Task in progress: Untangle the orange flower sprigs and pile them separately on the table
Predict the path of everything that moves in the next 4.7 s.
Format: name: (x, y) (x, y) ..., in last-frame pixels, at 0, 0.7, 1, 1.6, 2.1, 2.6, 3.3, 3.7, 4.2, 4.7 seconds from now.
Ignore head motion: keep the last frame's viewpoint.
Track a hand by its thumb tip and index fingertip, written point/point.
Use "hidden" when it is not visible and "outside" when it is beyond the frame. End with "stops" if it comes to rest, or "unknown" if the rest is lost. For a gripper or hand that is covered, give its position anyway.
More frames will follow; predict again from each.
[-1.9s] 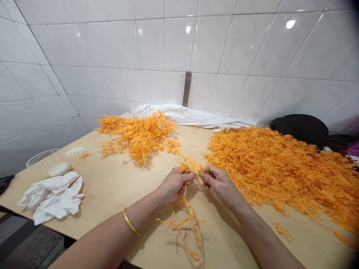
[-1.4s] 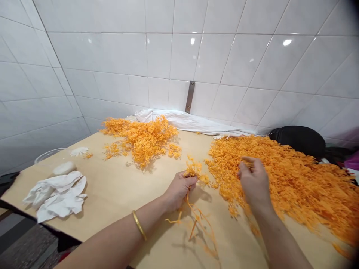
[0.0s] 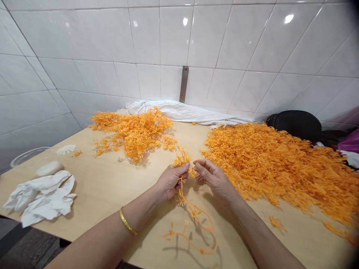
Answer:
thin orange flower sprig: (188, 202) (188, 200) (195, 199) (185, 206) (188, 208) (189, 207) (189, 206) (189, 207) (193, 206) (194, 214)
left hand: (193, 164)/(186, 173) (185, 157)/(183, 169) (192, 162)/(187, 169) (193, 167)/(193, 172) (198, 179)/(197, 182) (199, 175)/(193, 178) (202, 178)/(199, 180) (202, 178)/(199, 180) (204, 179)/(202, 176) (199, 179)/(195, 176)
right hand: (196, 167)/(194, 168) (220, 153)/(219, 160) (189, 169)/(194, 178) (238, 149)/(239, 159) (201, 165)/(199, 173) (199, 165)/(202, 176) (216, 161)/(213, 156) (195, 168)/(198, 176) (219, 159)/(217, 153) (190, 170)/(195, 176)

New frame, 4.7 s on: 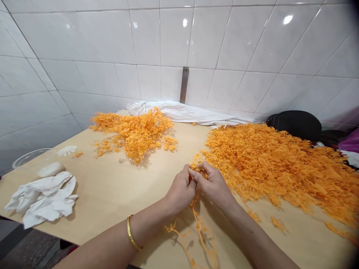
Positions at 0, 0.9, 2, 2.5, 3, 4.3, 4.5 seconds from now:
thin orange flower sprig: (196, 215) (194, 208) (194, 210) (190, 207) (197, 209) (185, 192) (188, 199)
left hand: (201, 179)/(196, 177) (197, 175)/(191, 177) (204, 173)/(199, 183) (202, 177)/(196, 176) (199, 172)/(193, 175) (182, 156)/(184, 161) (192, 168)/(192, 174)

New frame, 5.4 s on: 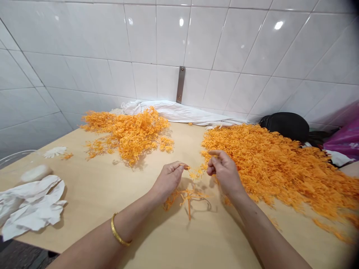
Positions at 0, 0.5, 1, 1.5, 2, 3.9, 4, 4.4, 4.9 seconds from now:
thin orange flower sprig: (186, 194) (187, 196) (186, 192) (184, 216) hidden hidden hidden hidden hidden
left hand: (185, 165)/(189, 169) (187, 167)/(186, 178) (183, 164)/(184, 172) (186, 171)/(188, 181) unknown
right hand: (214, 154)/(213, 155) (219, 152)/(220, 161) (193, 171)/(194, 174) (249, 173)/(247, 163) unknown

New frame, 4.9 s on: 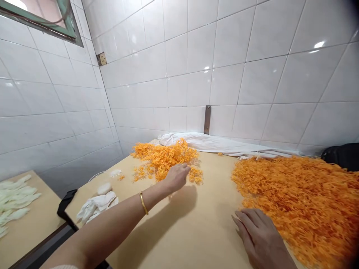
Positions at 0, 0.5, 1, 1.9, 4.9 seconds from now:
orange sprig with many blossoms: hidden hidden hidden (185, 195) outside
tangled bunch of orange sprigs: (167, 158) (172, 169) (173, 168) (162, 160) (163, 167)
left hand: (183, 173)/(187, 176) (172, 146)/(175, 145) (168, 144)/(168, 143) (180, 172)/(184, 167) unknown
right hand: (237, 222)/(234, 217) (231, 223)/(227, 221) (178, 198)/(172, 184) (192, 156)/(191, 162) unknown

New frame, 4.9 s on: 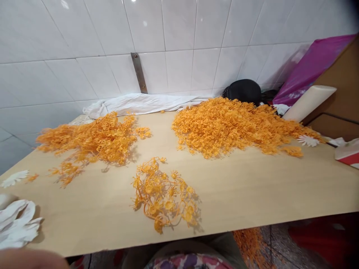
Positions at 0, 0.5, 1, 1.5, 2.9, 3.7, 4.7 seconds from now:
orange sprig with many blossoms: (164, 197) (164, 197) (173, 197) (175, 183) (187, 182) (191, 179) (182, 171)

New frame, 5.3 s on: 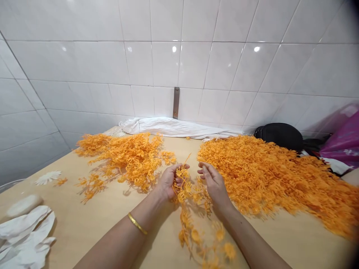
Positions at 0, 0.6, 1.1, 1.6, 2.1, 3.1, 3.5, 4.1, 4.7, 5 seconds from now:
orange sprig with many blossoms: (196, 213) (178, 227) (176, 230) (183, 226) (188, 222) (199, 228) (187, 226) (187, 224) (195, 225) (188, 221)
left hand: (184, 165)/(188, 167) (195, 172)/(192, 173) (186, 169)/(184, 174) (181, 163)/(176, 168) (188, 166)/(188, 172) (187, 164)/(194, 176) (197, 173)/(191, 177) (190, 168)/(188, 173) (194, 172)/(190, 177) (186, 170)/(183, 174)
right hand: (204, 167)/(199, 164) (195, 174)/(193, 172) (233, 161)/(228, 168) (219, 166)/(216, 169) (196, 177)/(196, 183) (194, 178)/(192, 178) (200, 174)/(203, 177) (198, 172)/(197, 176) (194, 176)/(195, 179) (196, 177)/(196, 181)

